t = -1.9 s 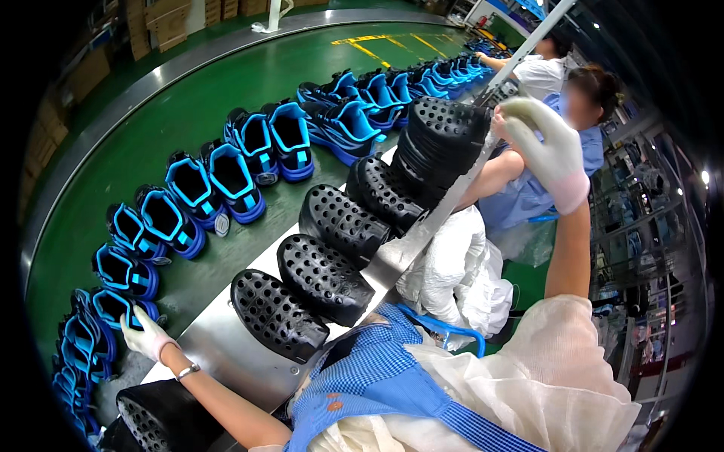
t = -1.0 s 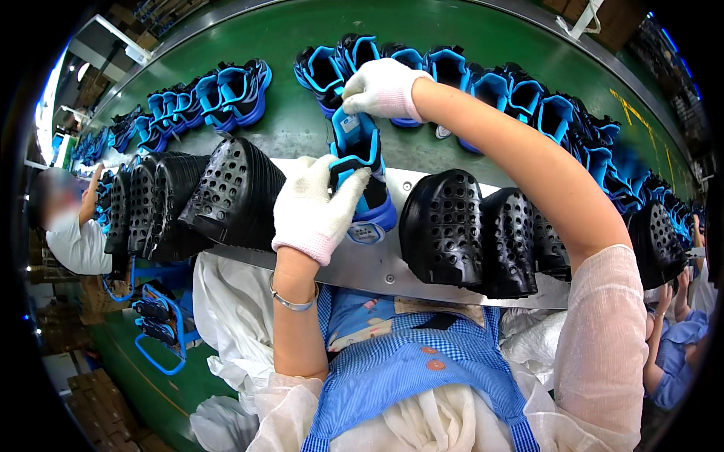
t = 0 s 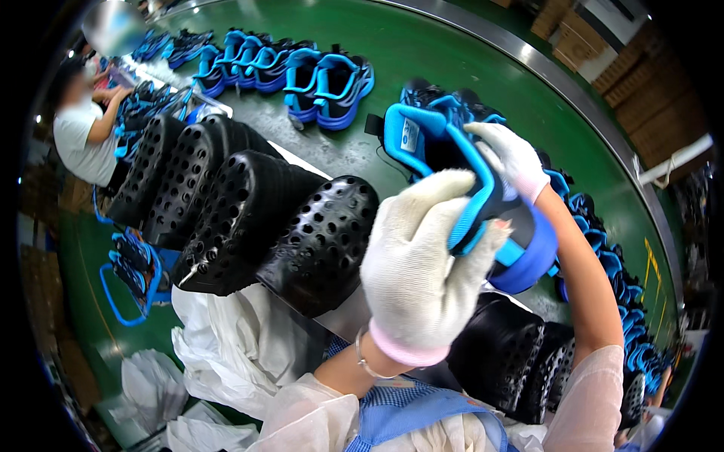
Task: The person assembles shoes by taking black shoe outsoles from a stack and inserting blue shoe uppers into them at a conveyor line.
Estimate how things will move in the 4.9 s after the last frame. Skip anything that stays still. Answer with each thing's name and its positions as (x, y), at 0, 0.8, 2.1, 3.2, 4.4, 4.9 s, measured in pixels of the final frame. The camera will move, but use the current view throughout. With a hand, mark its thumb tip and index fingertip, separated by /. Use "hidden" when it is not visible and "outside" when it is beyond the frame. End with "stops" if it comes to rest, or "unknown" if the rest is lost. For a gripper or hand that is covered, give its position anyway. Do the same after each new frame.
black and blue sneaker: (475, 192) (391, 103) (381, 106) (394, 158) (359, 108) (355, 108)
black and blue sneaker: (425, 99) (425, 99) (424, 137) (417, 136) stops
black perforated shoe insert: (493, 351) (493, 351) (493, 351) (514, 348) (377, 112) hidden
left hand: (495, 218)/(479, 191) (424, 144)/(413, 132) (398, 145)/(390, 140) (441, 238)/(448, 208) (396, 157)/(379, 128) (400, 156)/(377, 131)
right hand: (482, 147)/(475, 131) (447, 157)/(453, 139) (434, 173)/(443, 162) (502, 421)/(536, 390) (379, 103)/(403, 110) (371, 116)/(375, 115)

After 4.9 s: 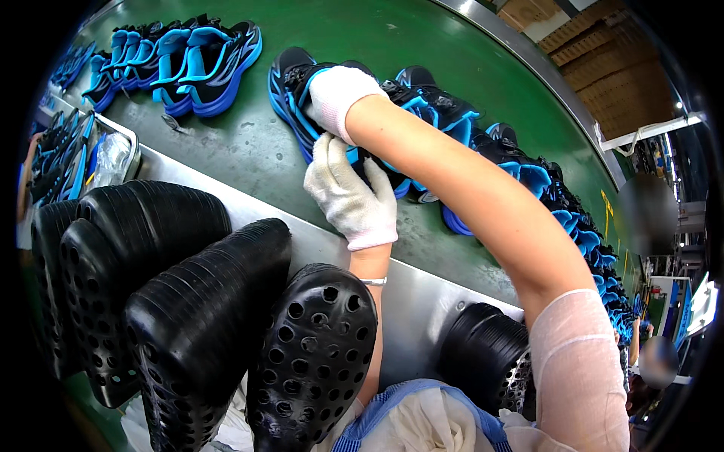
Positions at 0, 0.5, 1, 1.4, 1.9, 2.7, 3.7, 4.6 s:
black and blue sneaker: (303, 102) (331, 106) (341, 130) (341, 130) (341, 130) (341, 130) (307, 101) (343, 84)
black and blue sneaker: (392, 133) (392, 133) (392, 133) (392, 133) (392, 133) (392, 133) (392, 133) (407, 131)
black and blue sneaker: (443, 131) (443, 131) (443, 131) (443, 131) (443, 131) (443, 131) (443, 131) (464, 110)
black and blue sneaker: (473, 162) (473, 162) (473, 162) (473, 162) (473, 162) (473, 162) (473, 162) (497, 149)
left hand: (370, 162)/(339, 134) (355, 154)/(320, 123) (405, 227)/(391, 189) (383, 322)/(391, 299) (398, 298)/(400, 281) (404, 298)/(408, 283) (305, 111)/(272, 99) (387, 149)/(360, 148)
right hand: (323, 105)/(327, 102) (454, 239)/(453, 216) (547, 427)/(550, 419) (529, 435)/(534, 425) (533, 436)/(539, 426) (525, 443)/(531, 433) (441, 187)/(432, 160) (486, 186)/(484, 173)

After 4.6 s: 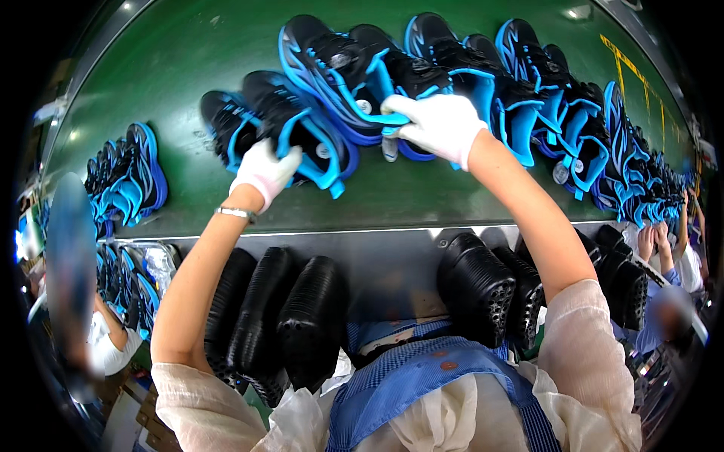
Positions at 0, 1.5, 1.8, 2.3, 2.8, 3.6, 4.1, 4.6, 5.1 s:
black and blue sneaker: (232, 130) (234, 124) (233, 131) (228, 124) (216, 123) (211, 140) stops
black and blue sneaker: (296, 130) (286, 133) (286, 133) (286, 133) (286, 133) (286, 133) (286, 133) (286, 133) (279, 132)
black and blue sneaker: (328, 79) (311, 78) stops
black and blue sneaker: (396, 81) (382, 90) stops
black perforated shoe insert: (523, 276) (523, 276) (523, 276) (523, 276) (523, 276) (533, 303) (485, 249) (332, 164) (295, 119)
left hand: (295, 150)/(282, 153) (266, 157)/(269, 166) (266, 168)/(260, 174) (268, 176)/(258, 175) (237, 166)/(231, 158) (451, 285)/(462, 252) (544, 306)/(538, 257) (276, 162)/(264, 144) (250, 116)/(250, 91)
right hand: (392, 134)/(391, 115) (245, 143)/(245, 139) (253, 137)/(250, 133) (527, 179)/(523, 163) (577, 318)/(584, 307) (537, 351)/(557, 327) (541, 345)/(560, 301) (360, 224)/(391, 211) (290, 137)/(318, 131)

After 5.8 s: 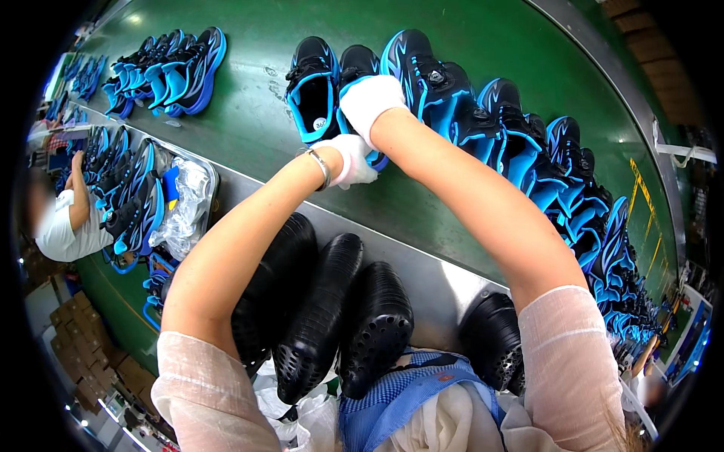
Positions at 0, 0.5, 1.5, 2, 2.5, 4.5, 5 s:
black and blue sneaker: (360, 96) (354, 97) (337, 98) stops
black and blue sneaker: (419, 79) (419, 79) (419, 79) (419, 79) (419, 79) (387, 87) (379, 74)
black perforated shoe insert: hidden hidden (501, 348) (523, 370) (477, 268) hidden hidden
left hand: (373, 179)/(364, 164) (366, 168)/(358, 154) (495, 333)/(505, 305) (531, 372)/(528, 341) (526, 259)/(521, 244) (395, 68)/(369, 51) (401, 150)/(387, 146)
right hand: (367, 124)/(361, 114) (359, 124)/(359, 121) (495, 388)/(515, 368) (522, 410)/(542, 392) (506, 346)/(517, 303) (396, 94)/(398, 92) (386, 120)/(380, 109)

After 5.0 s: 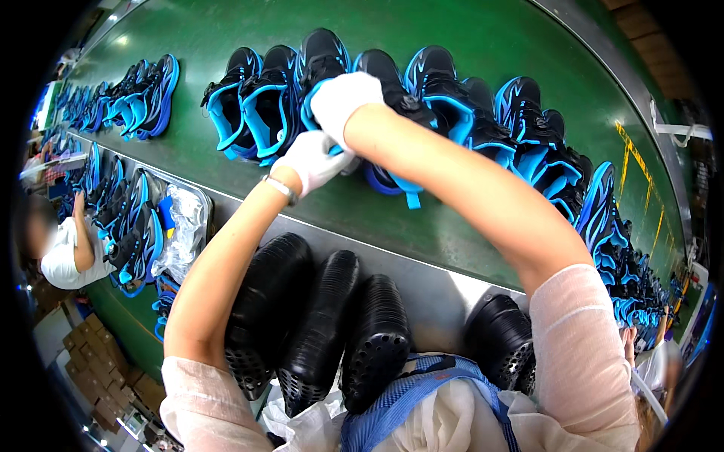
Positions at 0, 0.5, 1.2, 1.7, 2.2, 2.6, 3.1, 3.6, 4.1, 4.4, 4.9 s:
black and blue sneaker: (324, 85) (321, 89) (321, 85) (293, 89) stops
black and blue sneaker: (387, 119) (387, 119) (387, 119) (387, 119) (420, 111) (420, 141) (405, 131) (405, 131) (405, 131) (413, 123) (412, 137)
black and blue sneaker: (523, 124) (523, 124) (523, 124) (506, 106) (550, 139) (541, 144) stops
black and blue sneaker: (557, 164) (557, 164) (557, 164) (544, 150) (573, 183) hidden hidden hidden (576, 180) stops
black perforated shoe insert: hidden hidden hidden hidden (530, 357) (530, 357) (529, 357) (546, 335) (487, 260) (468, 213) hidden
left hand: (356, 155)/(346, 152) (345, 157)/(339, 150) (334, 150)/(332, 117) (386, 155)/(397, 117) (485, 174)/(480, 157) (473, 199)/(476, 167) (509, 318)/(520, 294) (569, 349)/(561, 320) (512, 273)/(500, 254) (448, 176)/(430, 132) (432, 146)/(413, 124)
right hand: (336, 128)/(333, 117) (346, 106)/(343, 103) (411, 145)/(425, 137) (469, 190)/(471, 171) (528, 214)/(524, 199) (556, 340)/(567, 324) (518, 390)/(536, 373) (548, 384)/(567, 353) (502, 315)/(517, 297) (495, 255)/(507, 244) (437, 161)/(437, 158)

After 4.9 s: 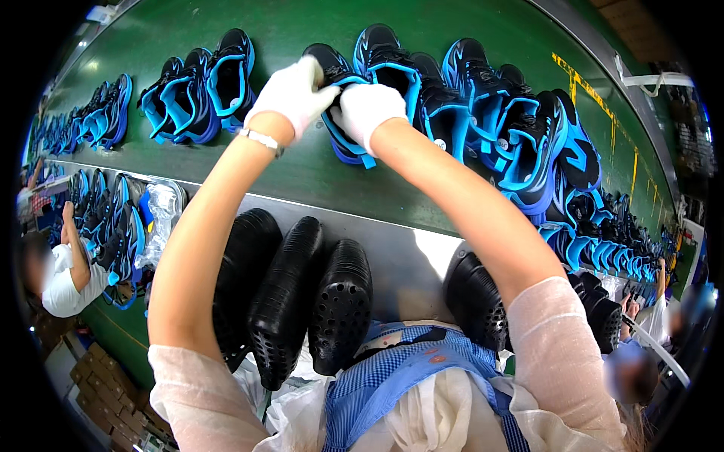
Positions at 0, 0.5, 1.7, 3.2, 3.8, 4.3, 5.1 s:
black and blue sneaker: (342, 104) (335, 105) (260, 91) (247, 89) (247, 89) (247, 89) hidden
black and blue sneaker: (388, 72) (388, 72) (388, 72) (370, 64) (369, 86) (369, 83) hidden
black perforated shoe insert: hidden hidden (507, 315) (403, 128) hidden hidden hidden
left hand: (338, 95)/(323, 82) (346, 174)/(351, 165) (277, 151)/(295, 115) (373, 127)/(374, 109) (397, 151)/(384, 140) (386, 147)/(379, 130) (411, 162)/(424, 129)
right hand: (350, 111)/(354, 111) (325, 101)/(328, 100) (512, 351)/(525, 322) (420, 142)/(442, 145) (366, 105)/(373, 103) (363, 96)/(362, 85) (555, 349)/(569, 331)

